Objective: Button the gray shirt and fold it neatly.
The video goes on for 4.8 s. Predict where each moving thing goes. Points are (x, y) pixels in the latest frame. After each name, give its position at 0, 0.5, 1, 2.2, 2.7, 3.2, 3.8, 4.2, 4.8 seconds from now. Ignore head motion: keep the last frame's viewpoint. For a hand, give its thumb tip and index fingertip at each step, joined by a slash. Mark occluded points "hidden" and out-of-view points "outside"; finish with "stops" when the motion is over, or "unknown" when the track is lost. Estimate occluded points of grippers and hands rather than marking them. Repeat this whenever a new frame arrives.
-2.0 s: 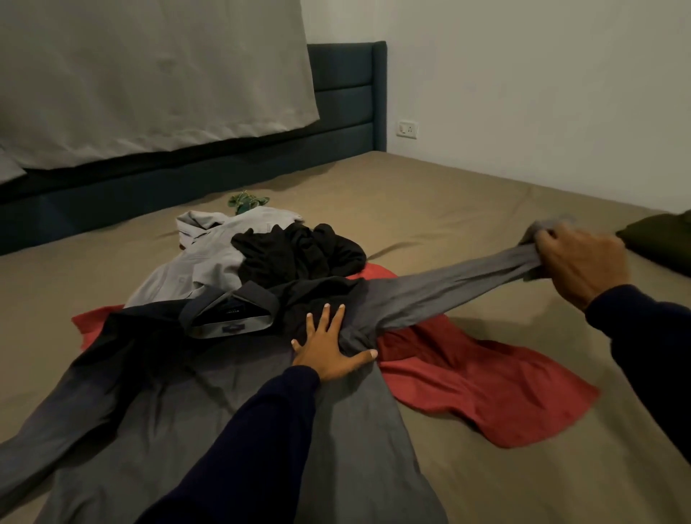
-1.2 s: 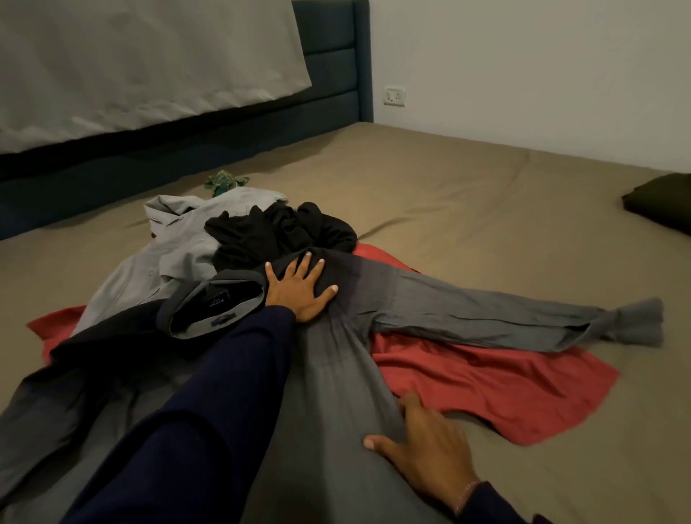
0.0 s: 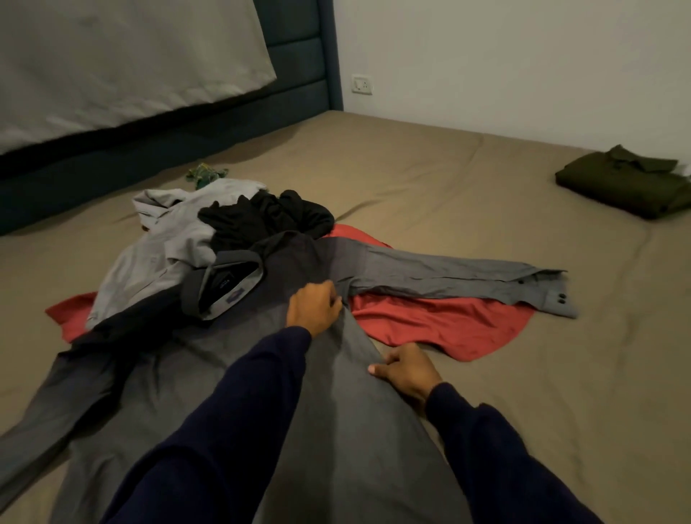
gray long-sleeved shirt: (221, 384) (237, 405) (242, 403) (232, 425) (185, 429) (194, 450) (179, 480) (193, 485) (205, 418)
left hand: (337, 301)/(330, 300) (384, 354)/(350, 340) (359, 343)/(348, 347) (354, 339)/(350, 346) (277, 364)/(277, 380) (264, 388)/(257, 404) (236, 417)/(245, 415) (290, 444)/(299, 423) (316, 365)/(313, 349)
right hand: (367, 373)/(390, 378) (394, 445)/(417, 448) (420, 477)/(449, 478) (441, 511)/(436, 504) outside outside outside/(276, 503) outside (331, 277)/(323, 281)

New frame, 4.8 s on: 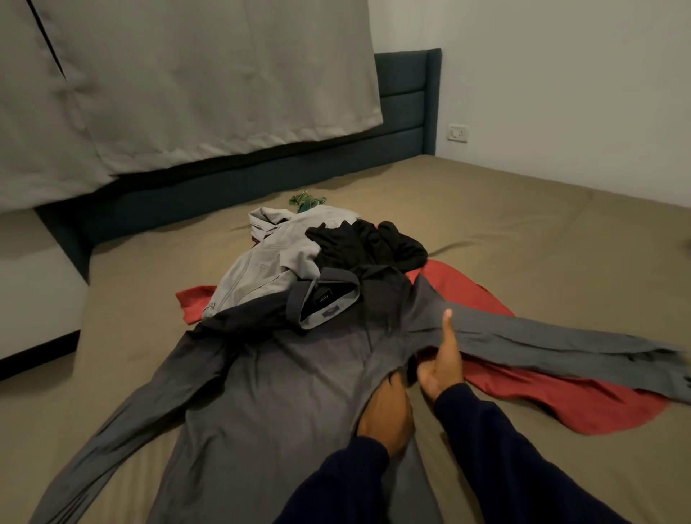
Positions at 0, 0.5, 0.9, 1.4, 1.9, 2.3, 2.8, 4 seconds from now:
gray long-sleeved shirt: (297, 421) (327, 399) (313, 380) (308, 370) (298, 436) (284, 417) (276, 480) (282, 486)
left hand: (407, 396)/(404, 378) (338, 307)/(334, 304) (326, 288)/(320, 287) (312, 258)/(307, 250) (340, 385)/(323, 387) (323, 452)/(290, 456) outside/(304, 516) outside
right hand: (441, 307)/(424, 311) (457, 292)/(427, 288) (462, 288)/(433, 283) (456, 290)/(429, 288) (405, 278)/(397, 281) (322, 347)/(350, 338) outside outside

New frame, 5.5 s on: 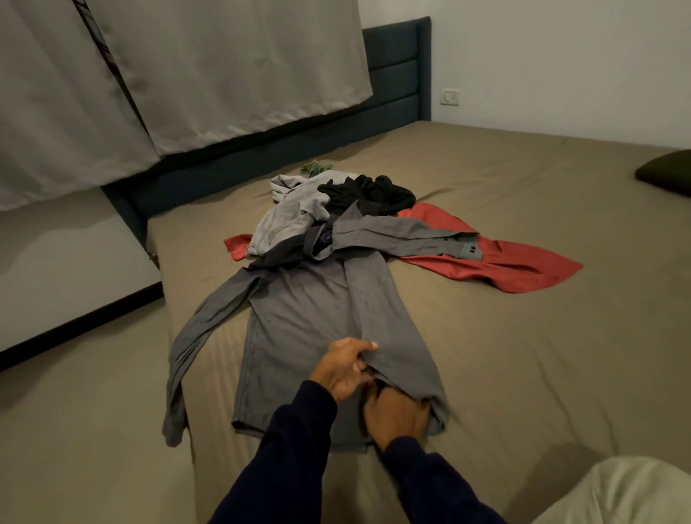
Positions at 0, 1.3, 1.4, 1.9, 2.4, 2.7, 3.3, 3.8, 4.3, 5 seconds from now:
gray long-sleeved shirt: (329, 319) (333, 324) (332, 325) (323, 319) (325, 296) (326, 289) (319, 283) (339, 303) (344, 304) (332, 307)
left hand: (380, 350)/(377, 346) (372, 396)/(359, 392) (371, 399)/(362, 395) (368, 321)/(368, 324) (368, 261)/(370, 259) (383, 254)/(369, 255) (370, 273)/(369, 258) (344, 272)/(346, 267) (366, 281)/(361, 289) (374, 333)/(361, 331)
right hand: (368, 406)/(375, 415) (368, 416)/(375, 375) (373, 416)/(376, 375) (378, 338)/(374, 325) (407, 261)/(414, 235) (411, 206)/(411, 211) (382, 260)/(386, 250) (361, 334)/(384, 315) (353, 366)/(383, 339) (404, 369)/(416, 365)

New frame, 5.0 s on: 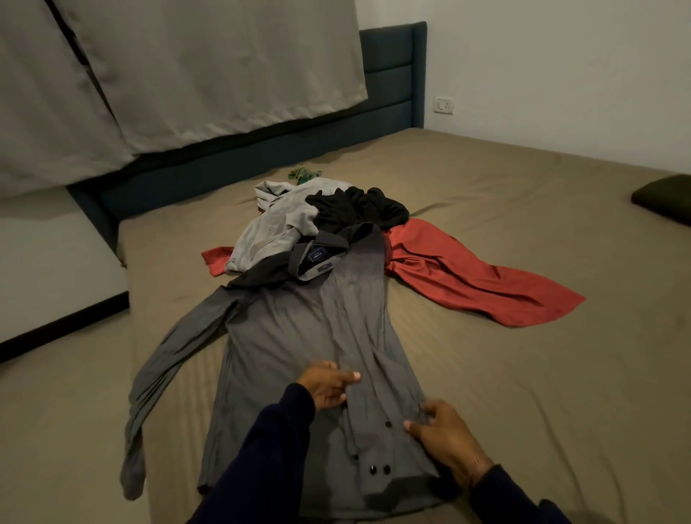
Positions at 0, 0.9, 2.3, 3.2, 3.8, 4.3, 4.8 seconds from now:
gray long-sleeved shirt: (318, 346) (319, 352) (304, 360) (304, 361) (314, 341) (332, 365) (343, 353)
left hand: (365, 377)/(351, 373) (364, 399)/(342, 400) (225, 437)/(203, 453) (213, 454)/(196, 463) (259, 432)/(250, 445) (336, 453)/(302, 432) (320, 394)/(317, 405)
right hand: (398, 421)/(410, 415) (400, 337)/(413, 332) (231, 439)/(251, 403) (212, 415)/(236, 388) (250, 320)/(259, 317) (309, 309)/(319, 310) (284, 342)/(286, 339)

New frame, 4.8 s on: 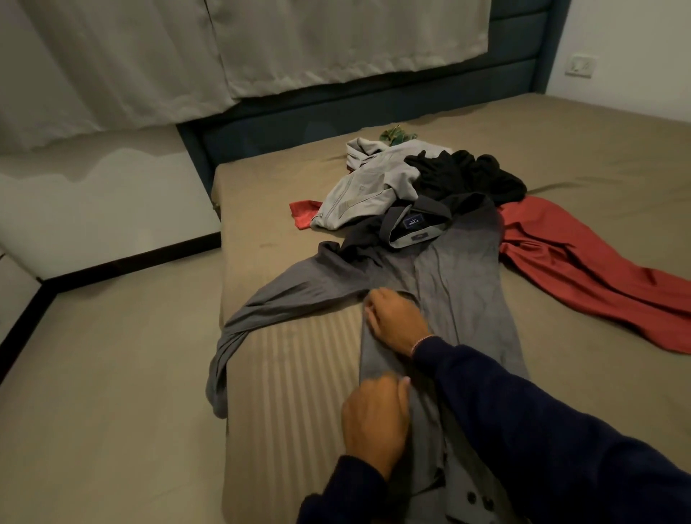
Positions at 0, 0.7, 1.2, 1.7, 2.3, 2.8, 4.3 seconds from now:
gray long-sleeved shirt: (443, 335) (432, 319) (428, 307) (432, 292) (429, 297) (433, 321) (475, 445)
left hand: (417, 375)/(408, 386) (334, 331)/(340, 335) (341, 255)/(334, 262) (375, 314)/(361, 320) (378, 299)/(353, 308) (355, 330)/(347, 336) outside
right hand: (372, 309)/(374, 306) (368, 300)/(373, 300) (360, 284)/(361, 286) (421, 247)/(393, 253) (434, 226)/(400, 242) (457, 285)/(463, 287) outside

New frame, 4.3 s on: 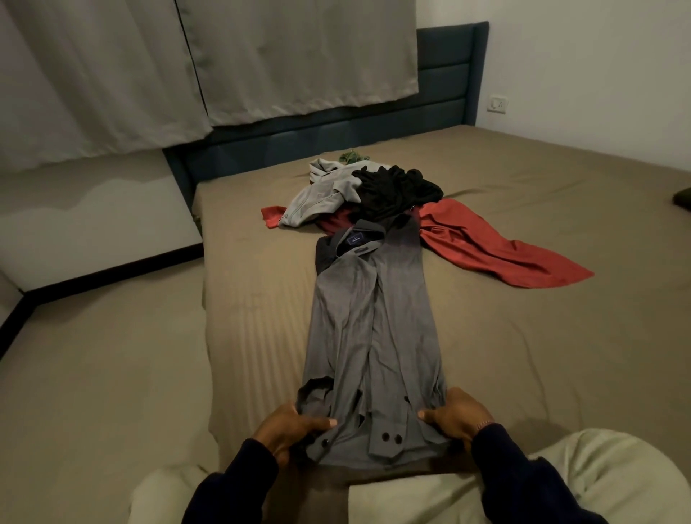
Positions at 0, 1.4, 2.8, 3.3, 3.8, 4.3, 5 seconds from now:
gray long-sleeved shirt: (373, 330) (364, 286) (366, 286) (373, 303) (371, 296) (367, 295) (379, 289)
left hand: (341, 426)/(331, 420) (331, 252)/(330, 262) (345, 258)/(339, 245) (356, 260)/(338, 248) (344, 284)/(340, 274) (339, 265)/(340, 267) (355, 248)/(349, 240)
right hand: (416, 408)/(431, 398) (346, 209)/(342, 207) (361, 251)/(362, 258) (304, 387)/(332, 365) (343, 311)/(350, 310) (360, 279)/(361, 282) (405, 246)/(423, 249)

